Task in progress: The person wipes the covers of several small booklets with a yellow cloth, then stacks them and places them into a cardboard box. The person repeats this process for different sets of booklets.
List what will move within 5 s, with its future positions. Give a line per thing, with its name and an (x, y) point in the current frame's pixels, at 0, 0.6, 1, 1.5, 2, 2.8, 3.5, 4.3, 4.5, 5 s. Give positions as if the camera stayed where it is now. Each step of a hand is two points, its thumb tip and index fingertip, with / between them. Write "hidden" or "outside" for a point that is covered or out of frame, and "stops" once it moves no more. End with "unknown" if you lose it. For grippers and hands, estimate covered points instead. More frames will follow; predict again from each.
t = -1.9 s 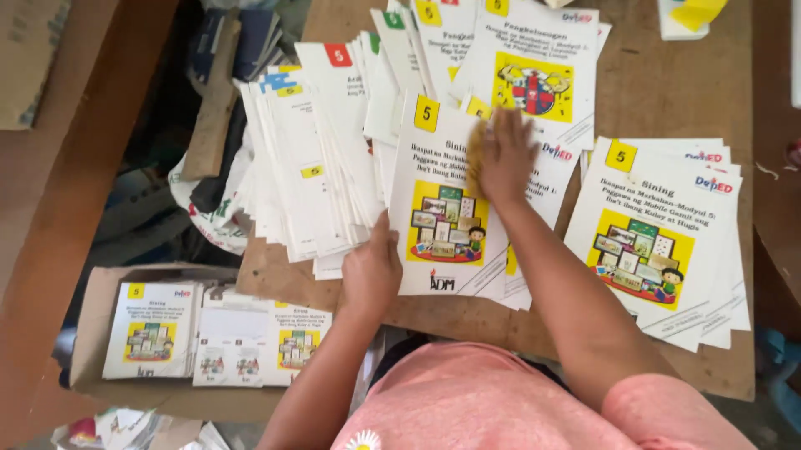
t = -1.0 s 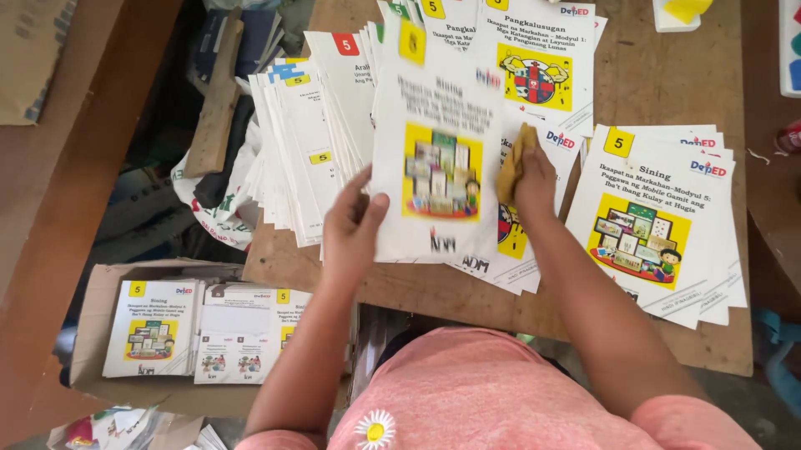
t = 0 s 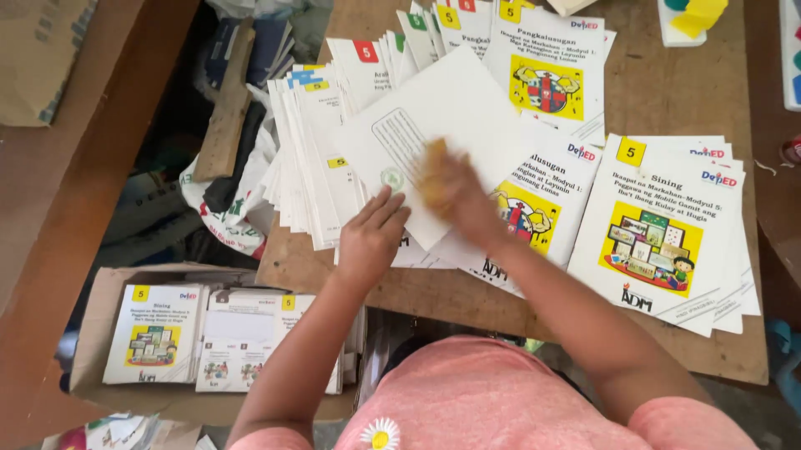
yellow cloth: (434, 175) (418, 92) (460, 129) (538, 127) (538, 127) (538, 127) (411, 128) (320, 64) (348, 108) (355, 116)
Sining booklet: (432, 144) (419, 163) (276, 92) (679, 193) (663, 235) (655, 230) stops
Pangkalusugan booklet: (532, 206) (532, 206) (532, 206) (532, 206) (532, 206) (412, 116) (380, 121) (388, 123) (385, 126) (393, 120)
Pangkalusugan booklet: hidden hidden hidden hidden hidden (627, 227) (400, 207) (360, 187) (353, 181) (350, 181)
left hand: (403, 214)/(409, 210) (377, 221)/(380, 223) (190, 167)/(177, 203) (546, 237)/(518, 200) (486, 233)/(470, 187) (344, 179)/(309, 104) (330, 170)/(302, 146) (330, 169)/(318, 151) (323, 170)/(317, 155) (328, 166)/(344, 151)
right hand: (468, 178)/(459, 167) (428, 120)/(414, 100) (484, 109)/(474, 76) (784, 228)/(751, 212) (716, 235)/(754, 222) (662, 214)/(711, 197) (421, 163)/(431, 126) (343, 101)/(331, 63) (354, 134)/(341, 113) (355, 136)/(363, 96)

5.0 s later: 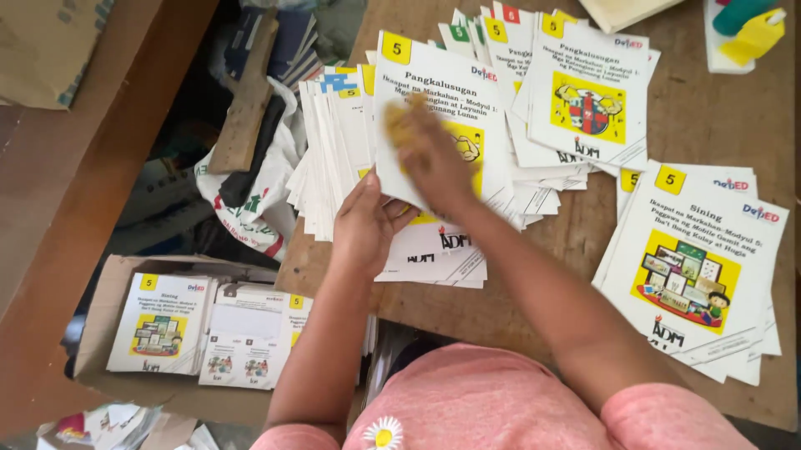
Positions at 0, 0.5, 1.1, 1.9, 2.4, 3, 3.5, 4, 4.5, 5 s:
yellow cloth: (403, 125) (447, 153) (440, 147) (458, 166) (505, 146) (502, 140) (489, 122) (402, 115) (407, 202) (582, 129)
Pangkalusugan booklet: (441, 131) (420, 93) (448, 149) (445, 155) (406, 80) (697, 256) (691, 262) stops
Pangkalusugan booklet: (448, 235) (448, 235) (448, 235) (448, 235) (448, 235) (448, 235) (518, 192) (470, 173) (474, 158) (445, 136)
left hand: (368, 174)/(382, 157) (395, 146)/(380, 120) (423, 237)/(441, 223) (420, 234)/(425, 215) (305, 169)/(280, 134) (602, 301)/(597, 270) (448, 258)/(403, 223) (397, 235)/(381, 205) (373, 220)/(368, 192) (337, 202)/(329, 191)
right hand: (396, 143)/(406, 102) (471, 167)/(458, 148) (453, 165)/(445, 139) (463, 193)/(457, 167) (586, 127)/(546, 102) (757, 314)/(780, 290) (472, 164)/(481, 119) (391, 139)/(396, 112) (414, 229)/(411, 207) (602, 118)/(585, 125)

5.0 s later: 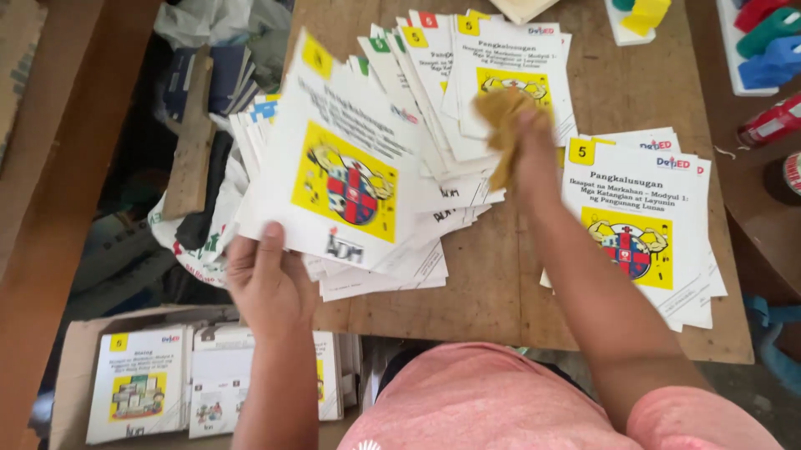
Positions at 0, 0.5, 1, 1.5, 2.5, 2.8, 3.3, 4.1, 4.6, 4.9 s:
yellow cloth: (503, 125) (375, 189) (327, 145) (425, 168) (410, 163) stops
Pangkalusugan booklet: (340, 156) (372, 150) (367, 160) (234, 199) (651, 235) (658, 249) (799, 251) (711, 258) (387, 412) outside
stack of booklets: (632, 233) (632, 233) (632, 233) (632, 233) (636, 232) (640, 249) (768, 239) (705, 248) (410, 380) outside
left hand: (276, 234)/(266, 225) (400, 255)/(408, 253) (393, 258)/(399, 257) (108, 331)/(65, 361) (620, 232)/(571, 222) (596, 240)/(561, 218) (609, 249)/(588, 218) (576, 261)/(557, 250) (375, 404)/(363, 377) outside
right hand: (513, 114)/(505, 121) (389, 194)/(374, 198) (330, 177)/(323, 155) (422, 173)/(422, 132) (666, 236)/(706, 225) (666, 247)/(694, 247) (757, 284)/(786, 229) (700, 274)/(728, 231) (492, 363)/(491, 315) (306, 431)/(322, 413)

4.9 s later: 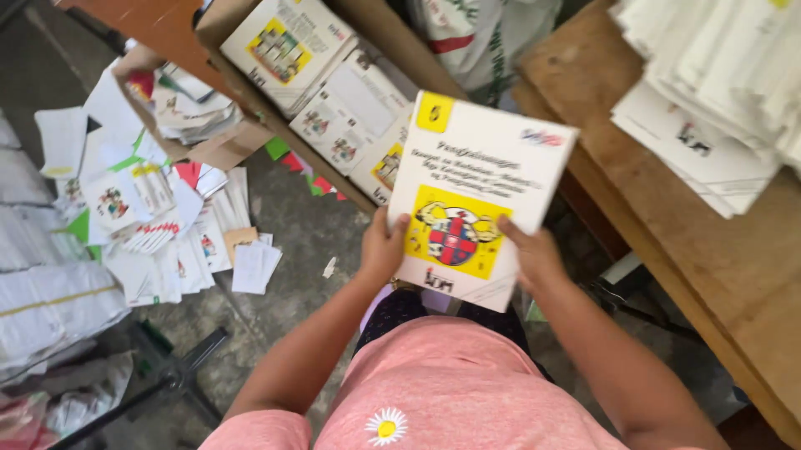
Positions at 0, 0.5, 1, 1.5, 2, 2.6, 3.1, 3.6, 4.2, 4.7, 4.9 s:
Pangkalusugan booklet: (473, 200) (438, 228) (416, 148) (386, 119) (376, 107) (363, 121) (437, 109) stops
stack of booklets: (473, 202) (438, 232) (416, 152) (386, 122) (375, 109) (362, 123) (438, 111) stops
left hand: (411, 219)/(399, 213) (401, 227)/(390, 230) (381, 149)/(372, 150) (359, 121)/(355, 123) (346, 112)/(339, 106) (349, 164)/(356, 157) (506, 245)/(517, 245) (592, 289)/(605, 283) (684, 275)/(691, 281) (760, 301)/(754, 306) (775, 297)/(771, 301)
right hand: (490, 217)/(498, 217) (470, 243)/(480, 241) (444, 183)/(453, 181) (409, 157)/(418, 157) (393, 152)/(394, 159) (422, 222)/(422, 221) unknown

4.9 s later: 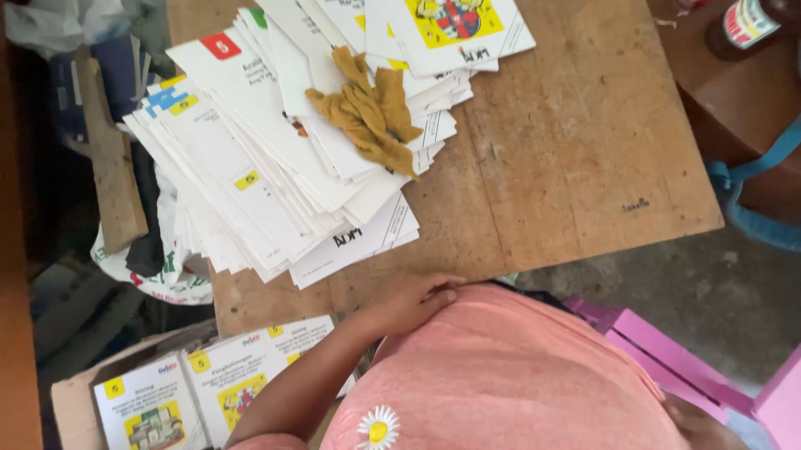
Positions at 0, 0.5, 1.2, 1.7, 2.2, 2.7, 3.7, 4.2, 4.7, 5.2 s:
yellow cloth: (368, 110) (368, 110) (457, 86) outside (446, 27) (358, 51) (357, 159) (372, 73) (334, 47) (392, 53)
Pangkalusugan booklet: (453, 16) (453, 16) (453, 16) outside (364, 84) (330, 113) (333, 104) (341, 108) (361, 40) (355, 86)
Pangkalusugan booklet: hidden hidden hidden hidden (415, 173) (408, 197) (410, 200) (411, 202) (345, 133) (427, 112)
left hand: (454, 294)/(466, 281) (444, 246)/(447, 227) (444, 85)/(432, 59) (422, 28)/(374, 19) (329, 123)/(291, 102) (295, 165)/(265, 146) (293, 170)/(265, 144) (288, 160)/(287, 152) (318, 155)/(287, 145) (312, 171)/(296, 171)
right hand: (696, 412)/(699, 403) (671, 279)/(659, 285) (494, 28)/outside (476, 23)/outside (426, 75)/(423, 45) (338, 85)/(330, 57) (375, 171)/(348, 134) (360, 107)/(353, 79) (321, 65)/(323, 34) (385, 67)/(380, 50)

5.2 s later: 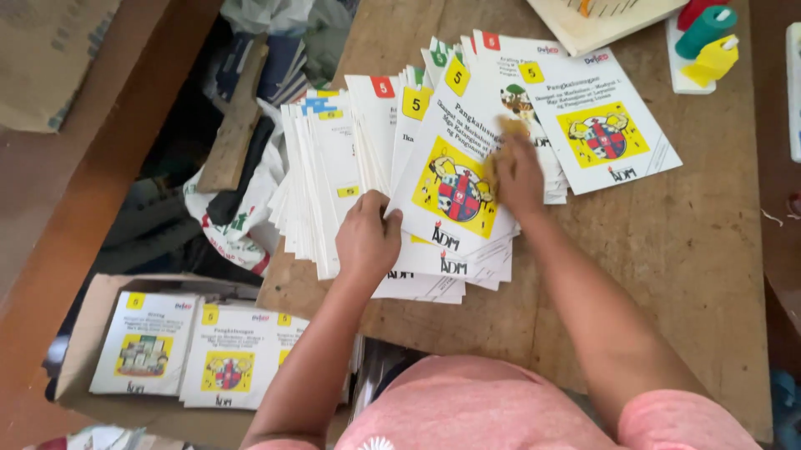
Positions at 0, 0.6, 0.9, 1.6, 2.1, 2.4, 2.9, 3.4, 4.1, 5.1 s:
yellow cloth: (506, 148) (561, 149) (607, 129) (405, 156) (497, 188) (481, 191) (489, 194) (498, 198) (499, 198) (363, 138)
Pangkalusugan booklet: (463, 160) (367, 147) (419, 115) (453, 182) (442, 196) (368, 173) (607, 199) (673, 319) (680, 313) (680, 313)
Pangkalusugan booklet: (466, 256) (466, 256) (466, 256) (466, 256) (466, 256) (466, 256) (466, 256) (466, 256) (527, 237) (382, 157)
left hand: (398, 212)/(386, 206) (270, 159)/(279, 166) (414, 230)/(447, 220) (416, 266)/(417, 269) (407, 259)/(411, 270) (260, 197)/(230, 232) (509, 232)/(484, 208) (488, 255)/(472, 228) (450, 235)/(447, 210) (368, 225)/(360, 206)
right hand: (494, 155)/(495, 140) (572, 138)/(558, 130) (620, 123)/(606, 118) (407, 182)/(399, 169) (489, 204)/(491, 191) (479, 194)/(482, 176) (651, 267)/(676, 223) (736, 335)/(774, 315) (499, 201)/(499, 181) (372, 163)/(365, 154)

